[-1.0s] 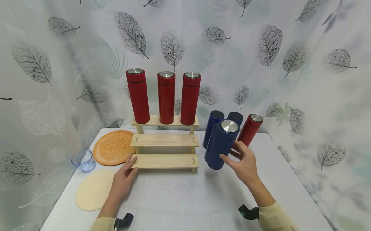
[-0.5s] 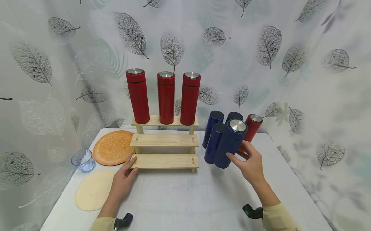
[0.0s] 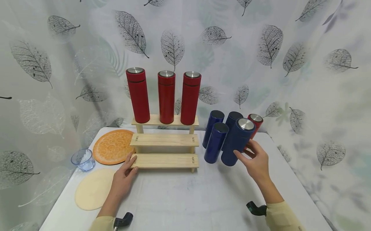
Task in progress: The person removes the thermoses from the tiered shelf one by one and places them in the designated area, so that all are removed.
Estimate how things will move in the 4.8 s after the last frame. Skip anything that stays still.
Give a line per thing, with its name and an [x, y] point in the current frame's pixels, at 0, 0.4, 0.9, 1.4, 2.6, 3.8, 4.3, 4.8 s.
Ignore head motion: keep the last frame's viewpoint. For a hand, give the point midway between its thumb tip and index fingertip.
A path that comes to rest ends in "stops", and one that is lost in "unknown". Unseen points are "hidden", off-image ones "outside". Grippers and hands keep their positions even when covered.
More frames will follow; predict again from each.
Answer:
right hand: [240, 145] [242, 144] [240, 145] [239, 145] [239, 146] [246, 118] [227, 111] [213, 107]

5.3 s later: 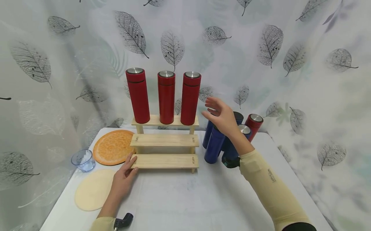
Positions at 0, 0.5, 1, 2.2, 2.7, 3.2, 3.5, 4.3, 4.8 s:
wide red thermos with silver lid: [190, 98] [190, 98] [190, 98] [190, 99] [191, 99] [190, 99] [191, 98] [199, 95] [209, 92]
right hand: [206, 105] [200, 101] [197, 98] [191, 98] [192, 99] [192, 100] [192, 98] [200, 97] [210, 93]

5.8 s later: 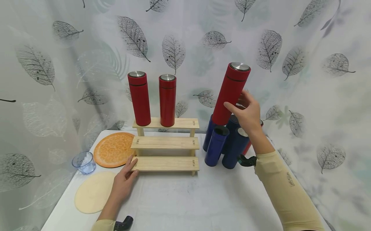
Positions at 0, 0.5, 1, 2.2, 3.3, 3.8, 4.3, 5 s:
wide red thermos with silver lid: [230, 94] [238, 95] [249, 95] [274, 101] [272, 126] [265, 135] [261, 141] [258, 147]
right hand: [231, 95] [239, 95] [251, 95] [276, 101] [274, 126] [268, 136] [263, 141] [260, 148]

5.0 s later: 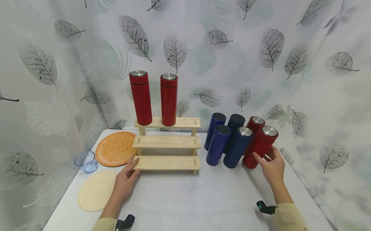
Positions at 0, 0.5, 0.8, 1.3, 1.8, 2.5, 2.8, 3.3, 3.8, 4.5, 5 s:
right hand: [262, 148] [263, 149] [262, 149] [262, 149] [262, 149] [265, 145] [270, 140] [275, 132] [275, 126] [259, 117] [237, 116]

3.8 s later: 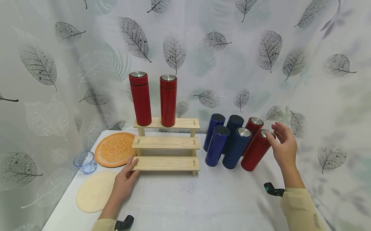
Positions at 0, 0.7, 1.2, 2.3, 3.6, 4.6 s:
right hand: [273, 127] [258, 118] [236, 117] [200, 113] [182, 105] [175, 102]

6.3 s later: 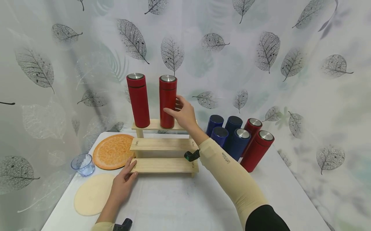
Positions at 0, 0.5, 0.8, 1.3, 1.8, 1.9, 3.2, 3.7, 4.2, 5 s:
slim glossy red thermos: [168, 102] [171, 101] [174, 105] [180, 110] [188, 116] [190, 118] [218, 148] [219, 155] [219, 161] [219, 165]
right hand: [169, 101] [173, 101] [176, 106] [182, 111] [190, 117] [192, 119] [221, 149] [222, 156] [222, 162] [221, 166]

